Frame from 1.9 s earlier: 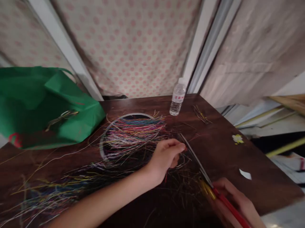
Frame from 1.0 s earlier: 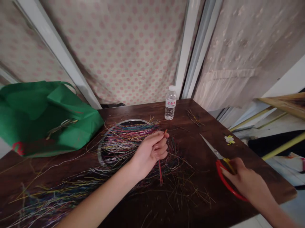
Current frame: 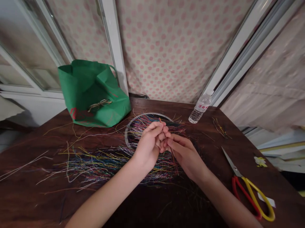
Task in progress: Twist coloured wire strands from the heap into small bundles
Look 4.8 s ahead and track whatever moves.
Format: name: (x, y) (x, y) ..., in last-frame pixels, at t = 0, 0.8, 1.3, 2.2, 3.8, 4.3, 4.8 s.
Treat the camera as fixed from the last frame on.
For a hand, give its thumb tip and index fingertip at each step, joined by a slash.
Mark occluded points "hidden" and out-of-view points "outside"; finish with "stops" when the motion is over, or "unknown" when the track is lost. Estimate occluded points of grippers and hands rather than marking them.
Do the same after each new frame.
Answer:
small red-orange wire bundle: (169, 143) (168, 135) (174, 134) (166, 139) outside hidden hidden
left hand: (165, 125)/(165, 126) (169, 122)/(169, 124) (173, 133)/(177, 129) (157, 120)/(163, 129) (153, 117)/(165, 115) (148, 117)/(162, 114) (144, 117)/(154, 119)
right hand: (167, 141)/(165, 148) (170, 140)/(171, 147) (174, 140)/(178, 149) (172, 150)/(172, 158) outside (241, 114)/(246, 110) (206, 91)/(208, 88)

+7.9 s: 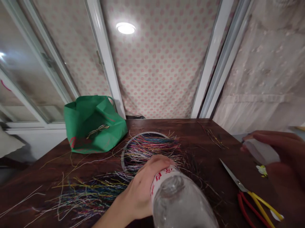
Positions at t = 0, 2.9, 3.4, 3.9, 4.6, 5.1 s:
clear plastic water bottle: hidden hidden (167, 180) (151, 160) (138, 143) (134, 143)
white bottle cap: hidden hidden (234, 152) (206, 154) (189, 153) (186, 154)

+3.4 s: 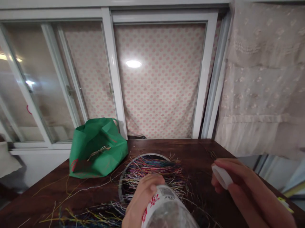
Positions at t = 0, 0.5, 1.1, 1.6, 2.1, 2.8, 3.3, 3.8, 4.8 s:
clear plastic water bottle: (164, 208) (149, 185) (137, 167) (132, 167) (131, 167) (135, 168) (139, 170) (140, 171) (128, 166)
white bottle cap: (222, 177) (199, 178) (185, 177) (183, 179) (184, 178) hidden hidden hidden hidden
right hand: (227, 180)/(215, 166) (205, 183)/(196, 169) (184, 172)/(179, 173) (182, 171)/(176, 173) (181, 170)/(177, 178) (157, 218)/(134, 218) (164, 210)/(135, 218) (151, 217)/(134, 222) outside

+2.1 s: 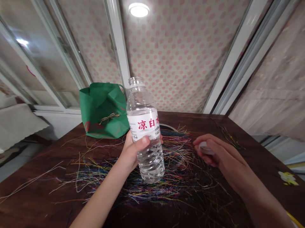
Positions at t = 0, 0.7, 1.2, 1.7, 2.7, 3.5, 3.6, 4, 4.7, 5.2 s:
clear plastic water bottle: (145, 131) (150, 133) (155, 136) (156, 137) (143, 129) (159, 137) (160, 137) (171, 144) (178, 151) (180, 155)
left hand: (150, 139)/(157, 131) (153, 139)/(158, 130) (163, 146)/(162, 134) (165, 146)/(163, 133) (148, 138)/(157, 128) (166, 146)/(165, 133) (170, 149)/(166, 132) (184, 160)/(171, 134) (175, 154)/(172, 131) (180, 161)/(172, 133)
right hand: (204, 140)/(196, 147) (170, 177)/(149, 175) (176, 172)/(150, 175) (164, 175)/(148, 177) (157, 201)/(131, 204) (158, 214)/(151, 215) unknown

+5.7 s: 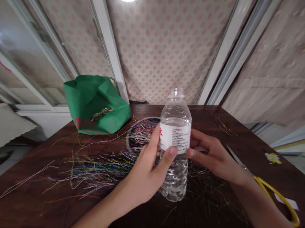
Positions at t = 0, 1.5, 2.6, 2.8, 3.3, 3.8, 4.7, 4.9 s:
left hand: (175, 149)/(165, 122) (175, 150)/(165, 123) (174, 150)/(165, 124) (175, 149)/(168, 124) (176, 150)/(166, 124) (175, 150)/(164, 125) (188, 164)/(176, 128) (188, 165)/(175, 129)

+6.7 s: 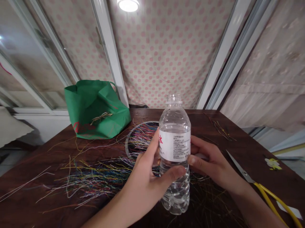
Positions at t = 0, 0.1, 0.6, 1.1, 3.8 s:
clear plastic water bottle: (175, 151) (174, 149) (189, 174) (185, 184) (185, 148)
right hand: (185, 158)/(174, 138) (182, 161)/(172, 142) (194, 172)/(179, 143) (205, 176)/(189, 148) (205, 154)/(202, 134)

